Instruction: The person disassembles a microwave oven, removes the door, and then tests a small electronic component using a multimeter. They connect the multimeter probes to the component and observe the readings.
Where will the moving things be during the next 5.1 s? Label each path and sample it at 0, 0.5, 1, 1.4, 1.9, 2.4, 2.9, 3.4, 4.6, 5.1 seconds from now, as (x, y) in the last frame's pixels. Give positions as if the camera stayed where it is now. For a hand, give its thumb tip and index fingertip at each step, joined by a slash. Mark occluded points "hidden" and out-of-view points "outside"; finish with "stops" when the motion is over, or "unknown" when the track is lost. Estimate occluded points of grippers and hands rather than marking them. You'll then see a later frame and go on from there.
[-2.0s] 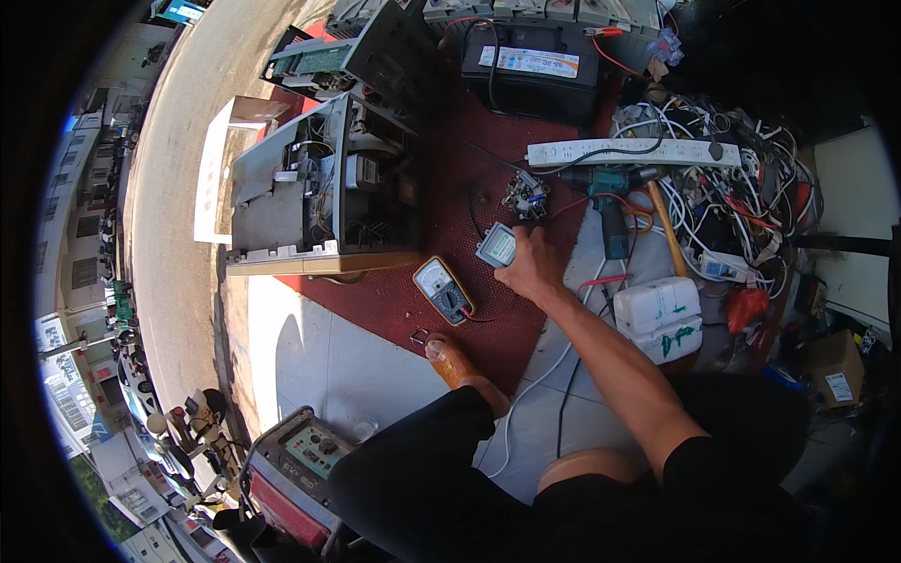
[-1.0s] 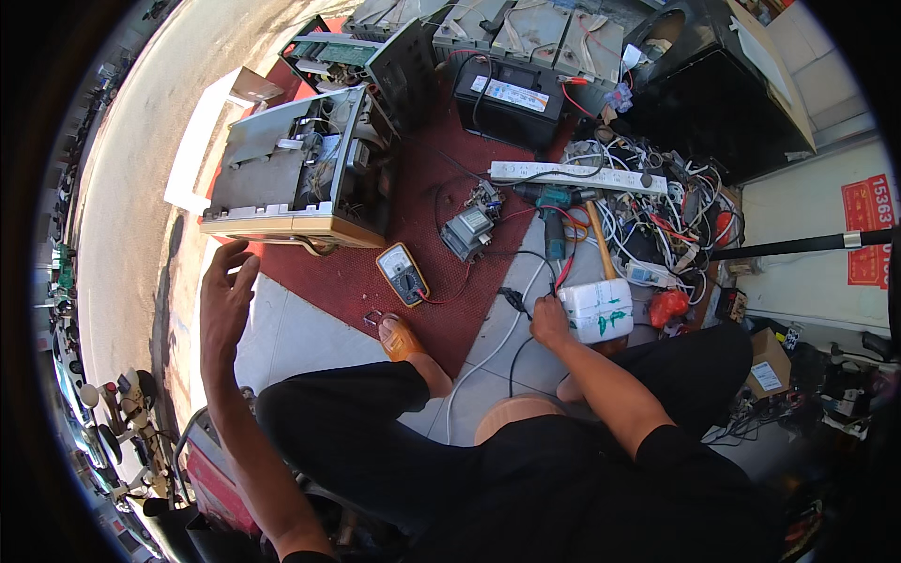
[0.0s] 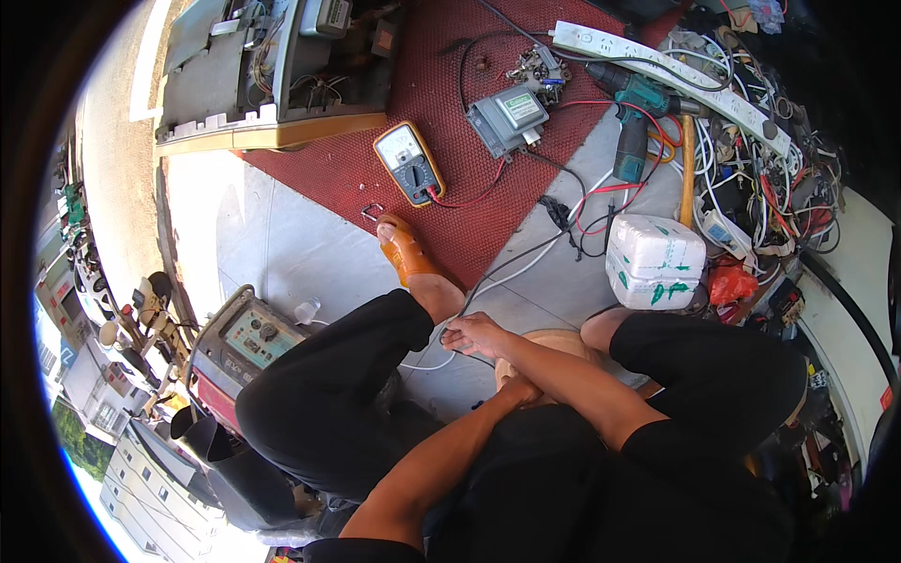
gray metal magnetron: (507, 120) (507, 120) (507, 120) (507, 120) (507, 120) (524, 104) (693, 134) (695, 147) stops
yellow analog multimeter: (410, 165) (410, 165) (410, 165) (410, 165) (410, 165) (410, 165) (410, 165) (410, 165) (499, 115) (499, 117)
red and black test probes: (612, 197) (612, 197) (612, 197) (624, 183) (624, 244) (651, 258) (782, 482) hidden (748, 400) (774, 364)
white tissue pack with green print: (655, 262) (655, 262) (691, 270) (734, 267) (820, 254) stops
left hand: (549, 365)/(533, 365) (455, 383)/(449, 375) (571, 222)/(563, 206) (620, 215)/(618, 194) (541, 171)/(502, 138) (526, 136)/(504, 88) (679, 154)/(690, 117) (496, 203)/(494, 195) (544, 136)/(470, 118) (514, 133)/(483, 134)
right hand: (448, 323)/(446, 335) (497, 305)/(518, 310) (629, 257)/(637, 226) (702, 273)/(748, 212) (634, 154)/(650, 149) (645, 326)/(645, 320) (807, 513)/(813, 520) unknown

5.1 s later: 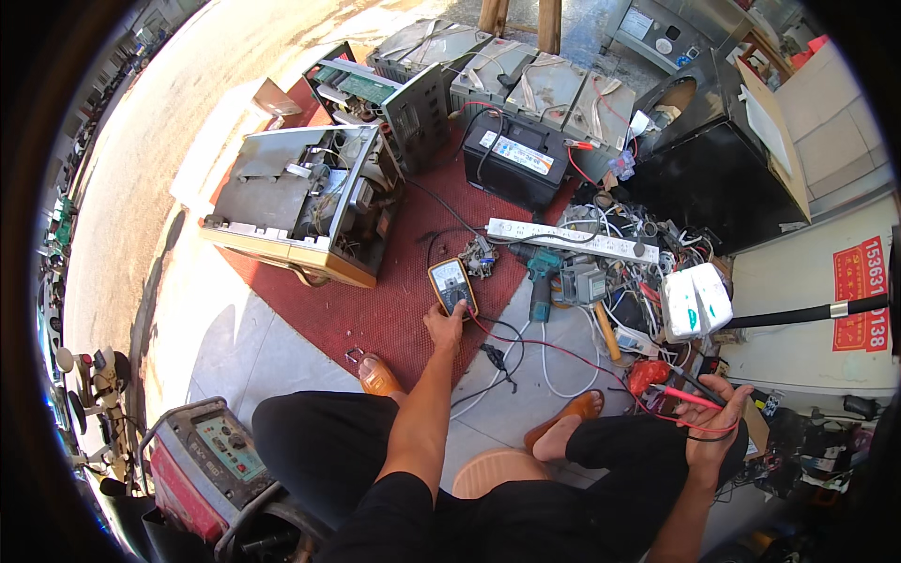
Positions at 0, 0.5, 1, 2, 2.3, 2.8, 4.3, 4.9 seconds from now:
red and black test probes: (694, 393) (687, 396) (701, 400) (659, 381) (682, 396) (647, 372) (532, 316) (529, 329)
left hand: (461, 302)/(440, 305) (454, 293)/(449, 303) (463, 301)/(448, 306) (594, 366)/(596, 375) (573, 328)/(567, 328) (647, 372)/(643, 385) (528, 317)/(536, 320) (530, 323)/(527, 338)
right hand: (750, 388)/(706, 378) (733, 384)/(702, 383) (705, 403)/(713, 383) (676, 386)/(663, 378) (712, 400)/(703, 387) (682, 363)/(666, 361) (563, 318)/(556, 317) (555, 332)/(551, 332)

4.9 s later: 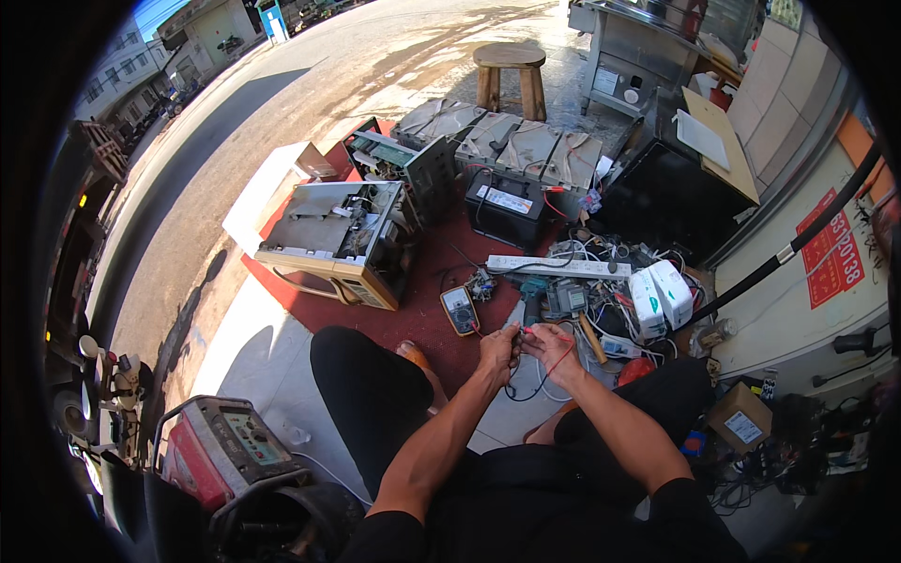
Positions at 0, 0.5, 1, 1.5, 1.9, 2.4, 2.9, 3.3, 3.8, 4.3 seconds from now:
yellow analog multimeter: (460, 310) (460, 310) (458, 305) (451, 306) (412, 295) (406, 291) (414, 290) stops
red and black test probes: (521, 335) (526, 345) (551, 337) (564, 348) (568, 354) (566, 356) (553, 354) (538, 367) (527, 358) (527, 349)
left hand: (517, 322)/(515, 334) (522, 330)/(525, 338) (478, 320)/(455, 326) (472, 313)/(437, 320) (432, 294)/(397, 313) (428, 287)/(401, 313) (467, 317)/(434, 303) (428, 313)/(406, 292) (426, 307)/(404, 290) (460, 308)/(440, 300)
right hand: (537, 326)/(535, 328) (539, 333)/(527, 340) (563, 332)/(551, 333) (546, 338)/(539, 340) (548, 344)/(538, 349) (546, 349)/(537, 353) (534, 344)/(528, 346) (519, 352)/(518, 352) (511, 349)/(511, 354) (513, 350)/(514, 343)

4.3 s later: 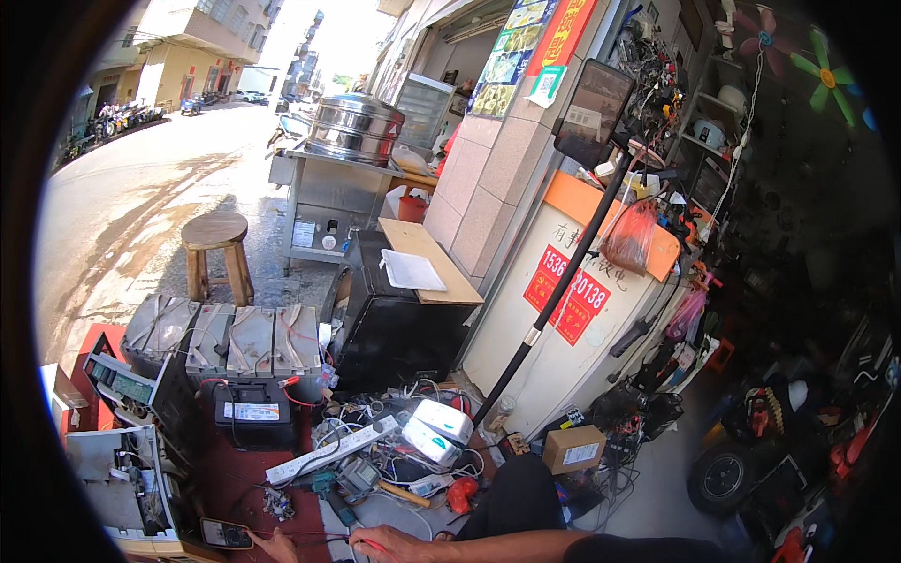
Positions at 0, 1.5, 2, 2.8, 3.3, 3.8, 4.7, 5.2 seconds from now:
red and black test probes: (369, 543) (352, 555) (343, 541) hidden hidden hidden hidden hidden
black smartphone in clamp mount: (593, 111) (593, 111) (593, 111) (585, 108) (569, 102) (565, 99) (542, 91) (548, 94)
left hand: (274, 530)/(251, 529) (252, 529)/(228, 524) (320, 512)/(353, 516) outside (442, 355)/(401, 293) (580, 120)/(540, 118) (552, 106)/(538, 114) (561, 113)/(538, 119)
right hand: (359, 552)/(354, 545) (334, 553)/(330, 547) (344, 539)/(336, 530) (610, 144)/(551, 134) (574, 127)/(551, 123) (575, 111)/(557, 104) (551, 111)/(545, 104) (558, 119)/(551, 112)

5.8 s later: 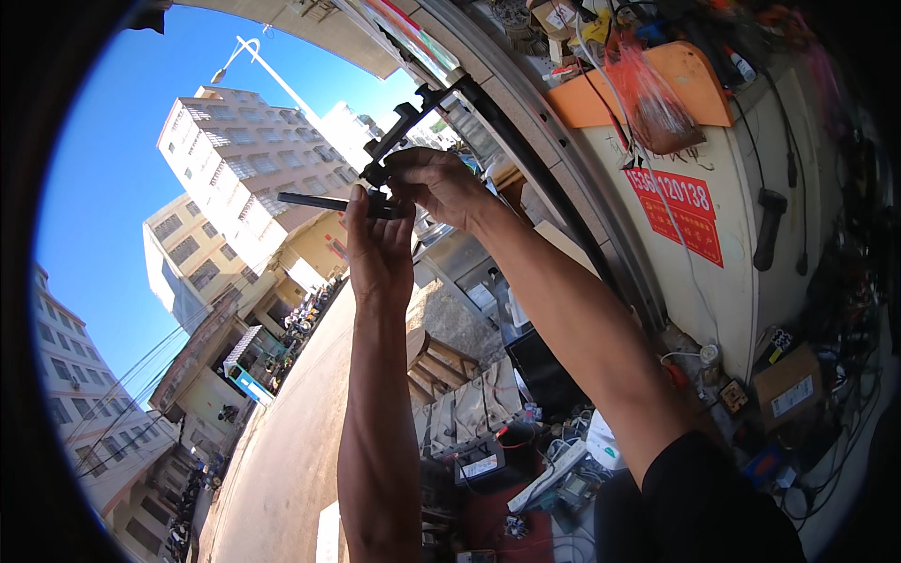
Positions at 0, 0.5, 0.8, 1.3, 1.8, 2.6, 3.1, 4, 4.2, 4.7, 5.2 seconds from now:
black smartphone in clamp mount: (335, 204) (347, 196) (352, 184) (365, 161) (361, 170) (349, 190) stops
left hand: (353, 193)/(380, 190) (383, 185)/(394, 185) (399, 175)/(397, 178) (425, 156)/(397, 174) (450, 168)/(406, 188) (484, 506)/(481, 497) (519, 548)/(492, 550) (513, 559)/(486, 555) (509, 559)/(483, 554) outside outside
right hand: (395, 169)/(386, 161) (398, 154)/(402, 165) (412, 138)/(417, 146) (422, 118)/(423, 127) (418, 121)/(421, 134) (663, 458)/(687, 437) (688, 445)/(714, 428) (693, 441)/(718, 428) (697, 440)/(721, 427) (698, 426)/(720, 413) (701, 427)/(722, 414)

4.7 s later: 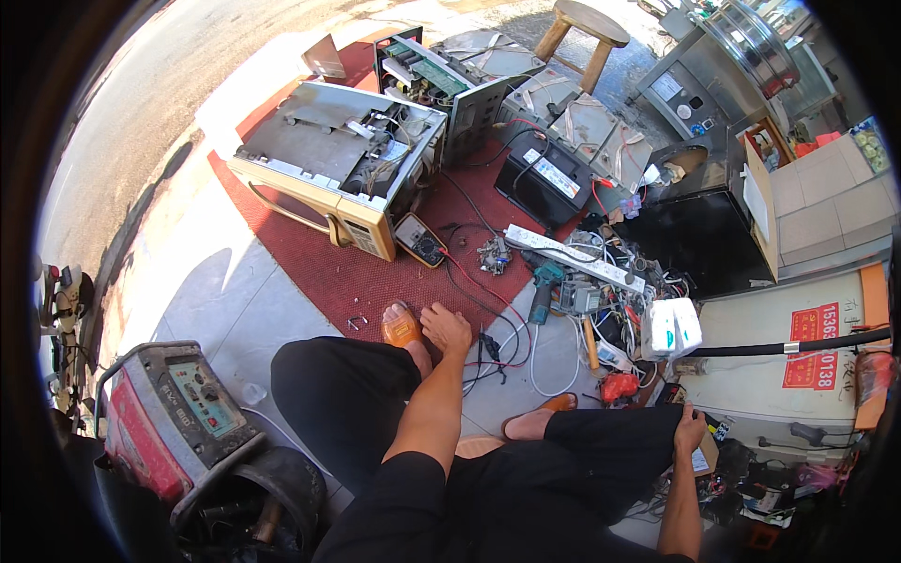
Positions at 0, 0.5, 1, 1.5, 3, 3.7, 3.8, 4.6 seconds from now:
red and black test probes: (481, 358) (481, 358) (481, 351) (540, 312) (654, 299) (678, 287) (670, 287) (626, 248)
left hand: (457, 313)/(440, 310) (466, 370)/(450, 362) (476, 342)/(458, 338) (547, 313)/(542, 317) (660, 279)/(664, 261) (659, 308)/(667, 281) (653, 308)/(660, 292) (605, 264)/(603, 247)
right hand: (689, 401)/(692, 410) (690, 405)/(692, 412) (687, 405)/(690, 411) (593, 342)/(599, 328) (657, 297)/(649, 270) (647, 295)/(640, 280) (637, 295)/(629, 279) (594, 277)/(595, 267)

